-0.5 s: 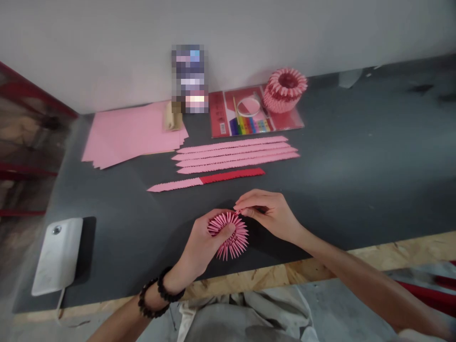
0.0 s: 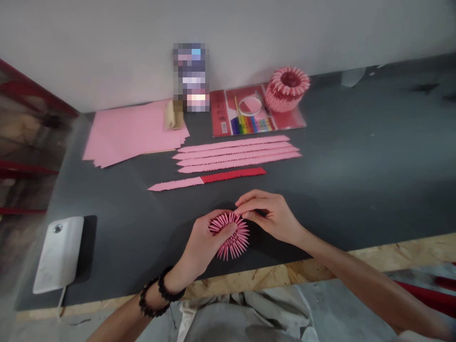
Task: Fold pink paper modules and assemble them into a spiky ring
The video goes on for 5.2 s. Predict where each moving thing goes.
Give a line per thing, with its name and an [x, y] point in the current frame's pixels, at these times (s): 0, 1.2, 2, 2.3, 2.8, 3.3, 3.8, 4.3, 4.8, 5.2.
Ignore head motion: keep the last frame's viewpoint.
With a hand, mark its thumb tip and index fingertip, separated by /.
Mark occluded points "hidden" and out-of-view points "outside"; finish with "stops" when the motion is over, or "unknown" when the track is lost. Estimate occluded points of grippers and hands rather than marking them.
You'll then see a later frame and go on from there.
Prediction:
spiky pink paper ring: [229, 236] [229, 235] [229, 235] [230, 237] [229, 236] [229, 237] [228, 236] [226, 226] [231, 229] [226, 233]
small folded pink paper modules: [242, 215] [241, 211] [244, 210] [243, 211] [240, 213] [240, 216] [239, 218] [243, 205] [245, 204] [243, 208]
left hand: [238, 223]/[237, 217] [238, 223]/[237, 217] [238, 223]/[237, 219] [239, 225]/[238, 219] [239, 225]/[239, 216] [238, 227]/[236, 211] [240, 224]/[238, 220] [230, 215]/[229, 208] [232, 221]/[230, 208] [231, 215]/[232, 208]
right hand: [241, 211]/[234, 213] [242, 214]/[241, 215] [242, 207]/[237, 211] [240, 209]/[237, 209] [243, 215]/[231, 200] [237, 219]/[236, 216] [241, 214]/[237, 212] [244, 204]/[239, 201] [245, 202]/[242, 200] [243, 207]/[240, 204]

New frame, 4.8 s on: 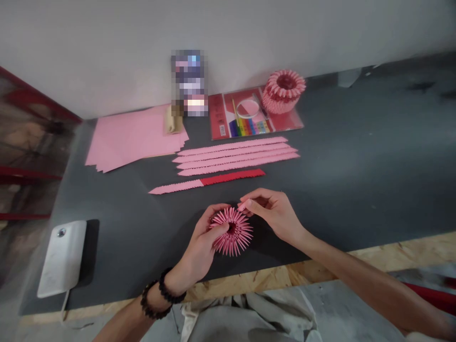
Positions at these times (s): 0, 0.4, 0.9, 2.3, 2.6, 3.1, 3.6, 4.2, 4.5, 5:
spiky pink paper ring: [231, 231] [226, 235] [232, 236] [232, 231] [231, 236] [231, 237] [231, 237] [232, 238] stops
small folded pink paper modules: [244, 205] [242, 210] hidden [244, 205] [244, 207] [240, 210] [240, 213] [239, 213] [238, 215] [237, 218]
left hand: [231, 222]/[229, 210] [231, 216]/[232, 209] [236, 225]/[232, 209] [231, 220]/[226, 213] [230, 228]/[227, 213] [237, 222]/[235, 215] [238, 223]/[237, 215] [240, 226]/[240, 216] [242, 229]/[243, 216] [242, 231]/[240, 213]
right hand: [244, 204]/[241, 201] [242, 208]/[239, 206] [251, 209]/[241, 209] [247, 202]/[238, 207] [247, 203]/[239, 198] [245, 206]/[238, 204] [243, 210]/[236, 209] [240, 211]/[235, 210] [240, 213]/[235, 210] [237, 220]/[235, 217]

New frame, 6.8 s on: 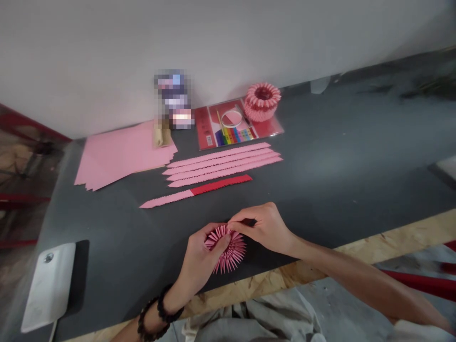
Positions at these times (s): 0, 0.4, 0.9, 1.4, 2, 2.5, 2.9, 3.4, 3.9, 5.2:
spiky pink paper ring: [225, 248] [225, 248] [220, 236] [224, 239] [228, 243] [227, 246] [228, 246] [231, 251] stops
small folded pink paper modules: [229, 228] [237, 211] [231, 212] [229, 224] [232, 223] [231, 224] [229, 227] [230, 217] [229, 222] [228, 228]
left hand: [231, 234]/[232, 230] [229, 231]/[229, 226] [219, 226]/[214, 218] [221, 228]/[222, 217] [226, 238]/[222, 216] [227, 241]/[222, 216] [227, 238]/[220, 211] [232, 234]/[228, 224] [232, 232]/[229, 232] [237, 238]/[237, 231]
right hand: [229, 224]/[229, 228] [238, 206]/[237, 212] [235, 208]/[234, 209] [236, 222]/[229, 224] [238, 219]/[232, 219] [237, 222]/[233, 222] [235, 222]/[232, 224] [233, 213]/[232, 215] [230, 216]/[229, 218] [228, 224]/[231, 230]

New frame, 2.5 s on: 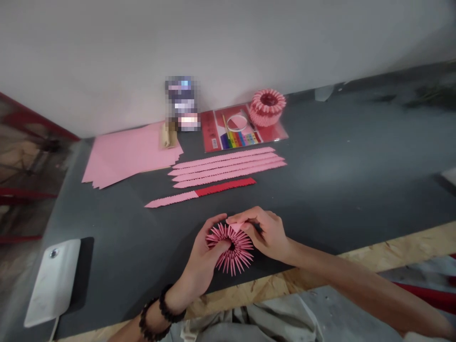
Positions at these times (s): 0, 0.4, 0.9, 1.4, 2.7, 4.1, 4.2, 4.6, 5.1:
spiky pink paper ring: [230, 248] [232, 248] [235, 252] [234, 251] [235, 253] [230, 258] [231, 257] [231, 252] [225, 246]
short strip of stacked pink modules: [171, 200] [171, 200] [171, 200] [171, 200] [171, 200] [186, 206] [198, 203] [208, 203] [210, 207]
strip of stacked red modules: [226, 187] [226, 187] [226, 187] [226, 187] [226, 187] [246, 189] [258, 188] [263, 184] [266, 182]
left hand: [231, 242]/[226, 218] [231, 240]/[224, 213] [236, 235]/[232, 226] [237, 234]/[233, 234] [241, 240]/[240, 234] [237, 245]/[240, 237] [237, 245]/[240, 237] [235, 239]/[234, 232] [226, 230]/[228, 220]
right hand: [242, 224]/[238, 223] [240, 224]/[237, 225] [238, 215]/[237, 217] [234, 218]/[234, 220] [233, 226]/[235, 232] [211, 202]/[210, 199] [220, 202]/[218, 198] [229, 201]/[227, 197] [243, 197]/[235, 183]

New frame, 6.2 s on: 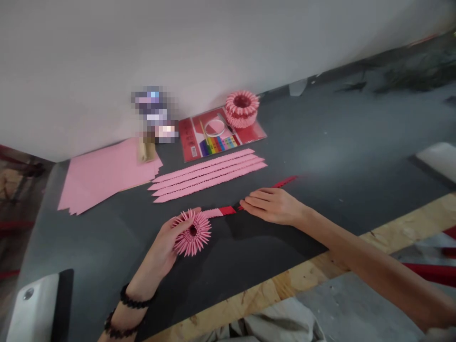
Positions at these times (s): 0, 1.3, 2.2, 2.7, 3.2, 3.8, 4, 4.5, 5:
spiky pink paper ring: [192, 232] [181, 233] [179, 236] [190, 239] [202, 260] [207, 272] [208, 273] [207, 261] [208, 236]
short strip of stacked pink modules: [203, 214] [200, 217] [197, 223] [187, 227] [203, 222] [200, 225] [201, 222] [200, 219] [203, 215]
strip of stacked red modules: [267, 191] [251, 204] [251, 201] [249, 206] [256, 191] [257, 197] stops
left hand: [197, 217]/[200, 209] [187, 216]/[199, 213] [185, 221]/[202, 217] [194, 223]/[208, 219] [202, 244]/[207, 231] [209, 255]/[217, 245] [211, 254]/[219, 246] [212, 246]/[220, 235] [213, 221]/[223, 212]
right hand: [250, 205]/[243, 207] [235, 212]/[228, 211] [230, 213]/[220, 214] [231, 215]/[218, 215] [242, 204]/[236, 203] [228, 215]/[224, 212] [227, 217]/[225, 211] [233, 219]/[217, 208] [231, 209]/[224, 206]

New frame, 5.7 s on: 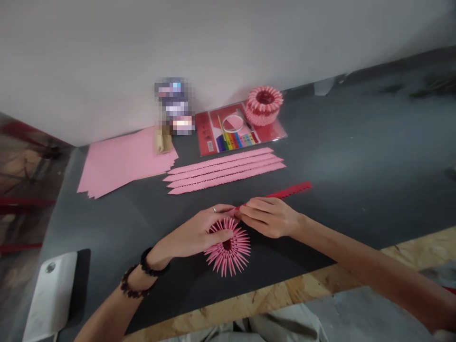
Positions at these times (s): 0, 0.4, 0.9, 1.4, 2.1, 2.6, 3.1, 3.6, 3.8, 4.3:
spiky pink paper ring: [227, 246] [225, 243] [207, 260] [222, 257] [234, 240] stops
short strip of stacked pink modules: [227, 213] [225, 211] [210, 225] [235, 196] [245, 188] [246, 190] [243, 193] [239, 194] [239, 194] [242, 198]
strip of stacked red modules: [274, 197] [274, 189] [257, 178] stops
left hand: [237, 231]/[248, 225] [235, 232]/[242, 220] [209, 242]/[217, 237] [226, 249]/[225, 236] [234, 227]/[236, 219] [238, 227]/[237, 229] [241, 229]/[239, 231] [240, 231]/[236, 219] [239, 232]/[234, 215] [240, 227]/[236, 230]
right hand: [242, 216]/[241, 218] [250, 202]/[244, 206] [226, 225]/[221, 211] [246, 209]/[243, 208] [236, 199]/[237, 194] [235, 204]/[240, 199] [234, 206]/[236, 200] [230, 218]/[232, 210] [230, 220]/[232, 212] [234, 225]/[232, 213]

